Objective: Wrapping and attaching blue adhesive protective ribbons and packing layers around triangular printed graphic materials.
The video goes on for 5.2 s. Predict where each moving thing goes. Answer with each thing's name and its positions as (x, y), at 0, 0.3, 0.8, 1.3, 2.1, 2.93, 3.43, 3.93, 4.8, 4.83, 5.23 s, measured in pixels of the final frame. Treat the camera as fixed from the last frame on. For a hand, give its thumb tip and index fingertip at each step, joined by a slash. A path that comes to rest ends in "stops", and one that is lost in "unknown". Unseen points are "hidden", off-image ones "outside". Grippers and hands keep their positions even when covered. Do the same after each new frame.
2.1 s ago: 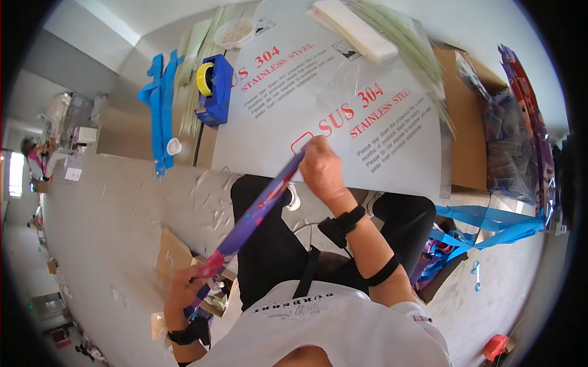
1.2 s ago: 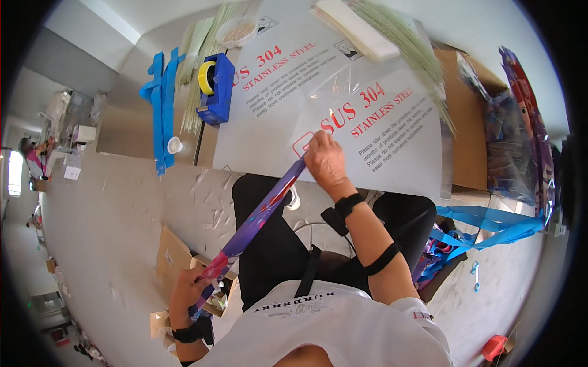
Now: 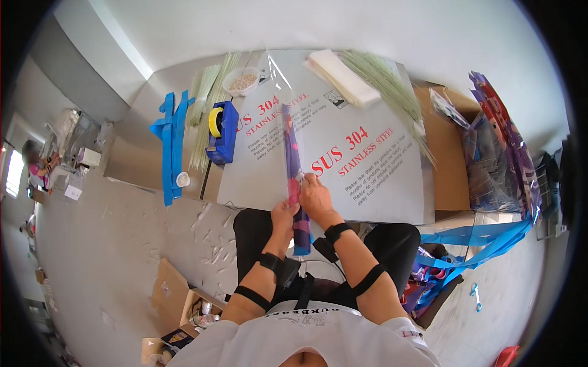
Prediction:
rolled purple printed kite: (294, 174) (299, 182) (296, 166) (303, 171) (305, 145) stops
clear plastic sleeve: (288, 133) (292, 147) (296, 152) (303, 161) (308, 147) (309, 153) (309, 151) (307, 149) stops
left hand: (298, 201)/(299, 200) (313, 241)/(317, 239) (303, 223)/(305, 227) (309, 247)/(311, 246) (300, 218)/(295, 204) (299, 211)/(308, 228) (301, 219)/(304, 225) (292, 210)/(304, 192) (297, 211)/(300, 204) (298, 212)/(300, 205) (301, 207)/(299, 205)
right hand: (302, 192)/(303, 185) (308, 191)/(310, 187) (307, 215)/(306, 205) (320, 220)/(319, 214) (330, 216)/(325, 211) (308, 232)/(309, 227) (321, 219)/(324, 220) (350, 228)/(344, 222) (325, 215)/(323, 206) (326, 215)/(323, 207) (324, 207)/(327, 204)

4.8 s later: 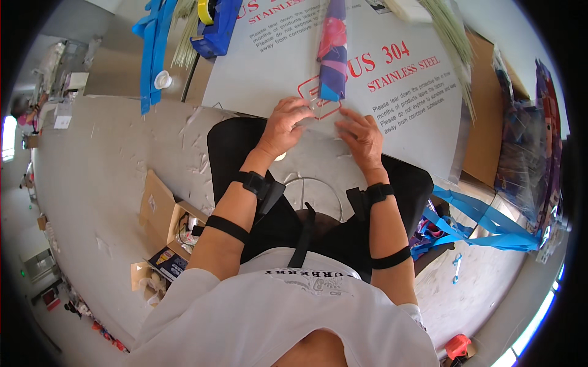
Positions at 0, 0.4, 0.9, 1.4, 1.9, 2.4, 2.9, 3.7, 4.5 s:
rolled purple printed kite: (334, 37) (334, 37) (334, 37) (334, 37) (342, 17) (493, 62) (506, 80) stops
clear plastic sleeve: (333, 44) (333, 42) (334, 41) (331, 36) (338, 19) (486, 62) (507, 80) stops
triangular purple princess kite: hidden hidden hidden hidden hidden hidden hidden (543, 152) (500, 102)
long blue ribbon tail: hidden hidden hidden hidden hidden hidden hidden (490, 217) (496, 233)
left hand: (306, 124)/(311, 116) (312, 118)/(310, 115) (310, 114)/(305, 113) (316, 125)/(308, 96) (312, 121)/(312, 105) (310, 122)/(311, 107) (312, 126)/(314, 110) (297, 121)/(301, 101) (409, 130)/(432, 124)
right hand: (341, 135)/(340, 123) (341, 124)/(345, 121) (343, 117)/(347, 117) (339, 114)/(348, 114) (317, 94)/(320, 101) (464, 62)/(459, 60) (496, 89)/(484, 93) (555, 200)/(554, 199) (476, 191)/(482, 193)

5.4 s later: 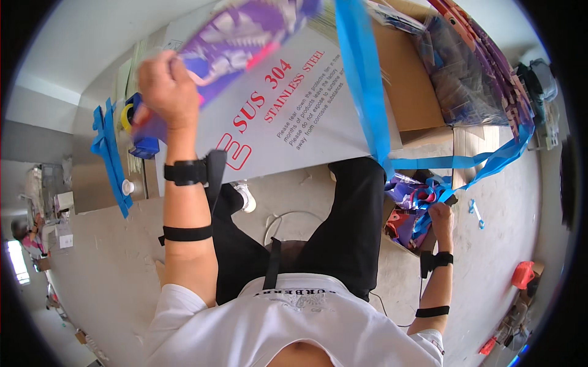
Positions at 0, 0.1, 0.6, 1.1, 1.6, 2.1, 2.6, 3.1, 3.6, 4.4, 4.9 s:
triangular purple princess kite: (234, 46) (223, 44) (266, 117) (251, 110) (252, 118) (251, 117) (252, 119) (257, 117) (253, 116) (255, 119) (255, 111)
long blue ribbon tail: (367, 92) (376, 85) (369, 131) (409, 117) (378, 122) stops
left hand: (186, 62)/(185, 57) (178, 46)/(178, 39) (240, 158)/(245, 155) (254, 157)/(258, 149) (247, 167)/(255, 155) (247, 160)/(253, 154) (249, 160)/(252, 154) (250, 159)/(252, 155) (219, 173)/(206, 156) (210, 163)/(199, 147) (282, 131)/(283, 106)
right hand: (432, 210)/(433, 210) (426, 203)/(425, 201) (397, 108)/(380, 103) (445, 173)/(448, 170) (306, 147)/(305, 137) (305, 187)/(306, 185) (325, 182)/(321, 178) (293, 165)/(293, 143) (297, 173)/(298, 142) (315, 167)/(320, 135) (314, 165)/(331, 135)

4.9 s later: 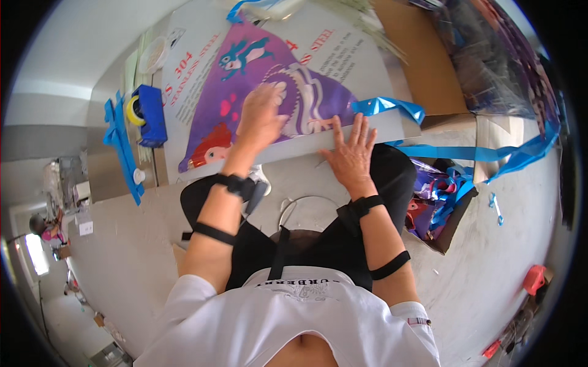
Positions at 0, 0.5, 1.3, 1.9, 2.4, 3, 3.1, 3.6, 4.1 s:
long blue ribbon tail: (390, 106) (390, 133) (305, 114) (277, 127) (282, 122) (244, 137) (252, 138) (267, 138) (272, 137)
left hand: (284, 115)/(282, 89) (361, 129)/(365, 121) (294, 118)/(291, 93) (274, 131)/(276, 113) (248, 128)/(247, 125) (195, 146)/(201, 138) (201, 149)/(201, 146) (217, 154)/(208, 155) (219, 154)/(210, 154)

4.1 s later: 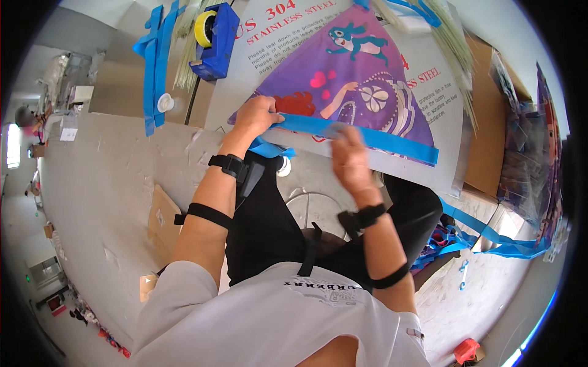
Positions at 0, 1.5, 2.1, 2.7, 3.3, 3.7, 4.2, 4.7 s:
long blue ribbon tail: (349, 135) (385, 142) (384, 140) (374, 139) (386, 147) (382, 145) stops
left hand: (282, 120)/(270, 116) (366, 135)/(367, 92) (310, 146)/(302, 115) (306, 149)/(301, 114) stops
right hand: (335, 146)/(328, 134) (295, 153)/(298, 124) (309, 140)/(328, 115) (407, 142)/(407, 137) (420, 164)/(419, 170) (426, 164)/(424, 173) (416, 138)/(423, 138) (426, 159)/(422, 173)

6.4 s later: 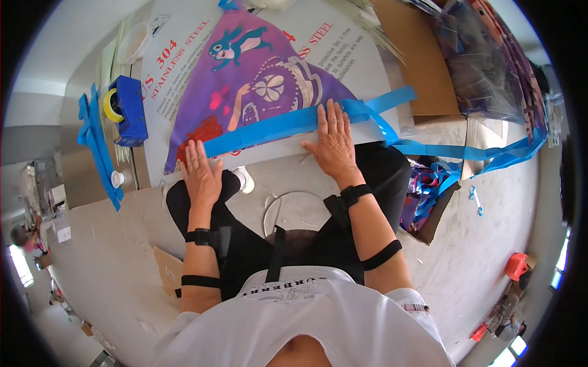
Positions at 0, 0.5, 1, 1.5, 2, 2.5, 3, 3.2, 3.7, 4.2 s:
long blue ribbon tail: (289, 124) (297, 122) (325, 115) (288, 115) (289, 113) (287, 123) stops
left hand: (220, 161)/(197, 140) (364, 122)/(368, 93) (332, 108)/(334, 97) (289, 105)/(284, 104) (254, 103)/(242, 85) (323, 122)/(332, 93) (319, 127)/(313, 115) (319, 125)/(314, 116) (323, 122)/(317, 112) (300, 123)/(297, 111)
right hand: (301, 142)/(322, 105) (307, 140)/(317, 110) (296, 146)/(315, 115) (298, 144)/(320, 114) (299, 142)/(321, 112) (297, 142)/(315, 114) (325, 148)/(327, 134) (343, 133)/(348, 102) (345, 128)/(342, 102) (312, 137)/(329, 100)

